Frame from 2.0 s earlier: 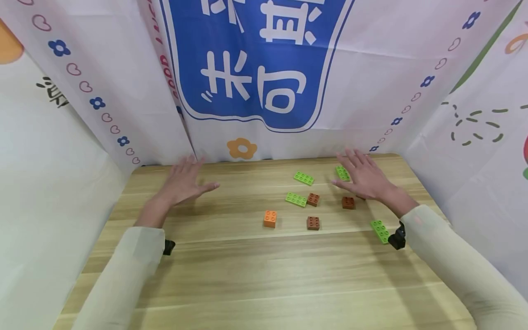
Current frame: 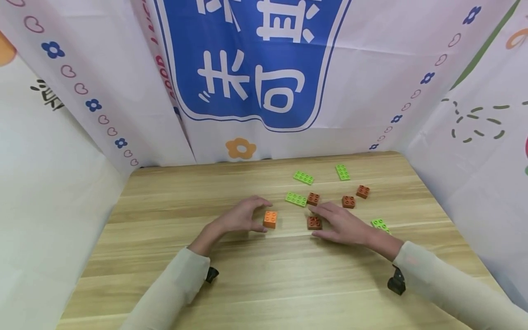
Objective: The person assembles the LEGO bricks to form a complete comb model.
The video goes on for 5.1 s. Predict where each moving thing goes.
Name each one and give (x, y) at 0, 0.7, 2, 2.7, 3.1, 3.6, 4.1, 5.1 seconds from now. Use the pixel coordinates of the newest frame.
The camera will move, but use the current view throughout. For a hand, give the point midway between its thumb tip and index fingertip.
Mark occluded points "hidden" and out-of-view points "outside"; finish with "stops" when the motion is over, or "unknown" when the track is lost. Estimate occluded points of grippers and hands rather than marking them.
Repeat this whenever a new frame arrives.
brown square brick: (314, 223) (314, 223) (293, 215) (279, 213) (276, 212) (273, 212) stops
right hand: (304, 220) (304, 222) (287, 215) (272, 214) (267, 213) stops

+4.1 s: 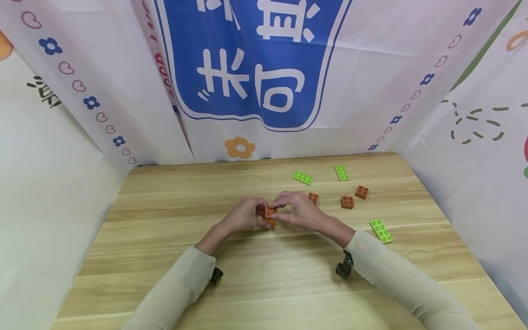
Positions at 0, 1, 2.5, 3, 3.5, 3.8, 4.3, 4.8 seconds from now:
right hand: (263, 213) (263, 213) (285, 199) stops

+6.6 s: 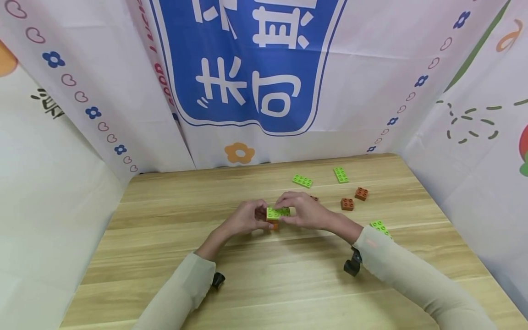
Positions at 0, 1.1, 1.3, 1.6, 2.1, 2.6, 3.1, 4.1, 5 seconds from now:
right hand: (269, 215) (267, 215) (267, 216) (266, 215) (267, 215) (267, 215) (274, 209) (301, 201) (304, 201)

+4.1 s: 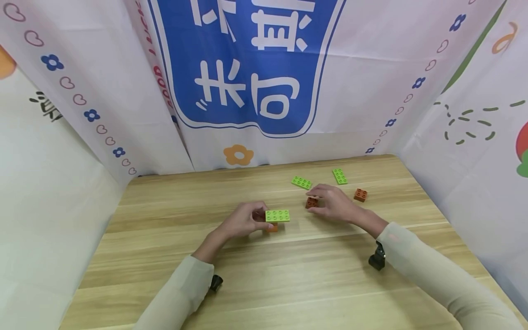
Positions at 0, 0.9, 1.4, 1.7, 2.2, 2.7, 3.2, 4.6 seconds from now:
brown square brick: (312, 203) (311, 203) (310, 203) (308, 200) (303, 200) (295, 202) (287, 203) (273, 212)
right hand: (300, 202) (303, 203) (303, 201) (300, 200) (295, 200) (287, 202) (280, 204) (265, 213)

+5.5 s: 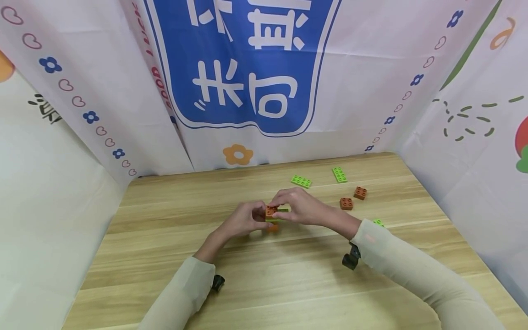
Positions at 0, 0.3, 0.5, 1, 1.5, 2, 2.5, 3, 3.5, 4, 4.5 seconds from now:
right hand: (263, 213) (263, 213) (263, 213) (263, 213) (264, 210) (280, 190) (291, 184) stops

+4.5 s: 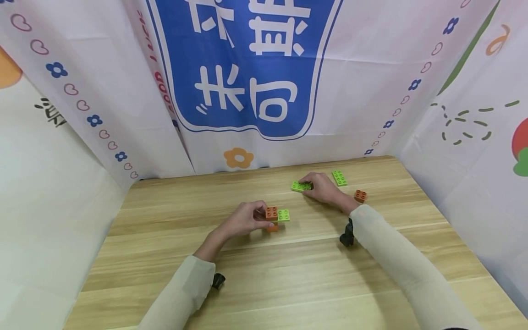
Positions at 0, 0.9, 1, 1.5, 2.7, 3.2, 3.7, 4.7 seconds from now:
lime green rectangular plate: (301, 187) (301, 186) (300, 189) (294, 196) (279, 209) stops
right hand: (293, 187) (293, 188) (293, 190) (286, 198) (272, 211) (267, 213) stops

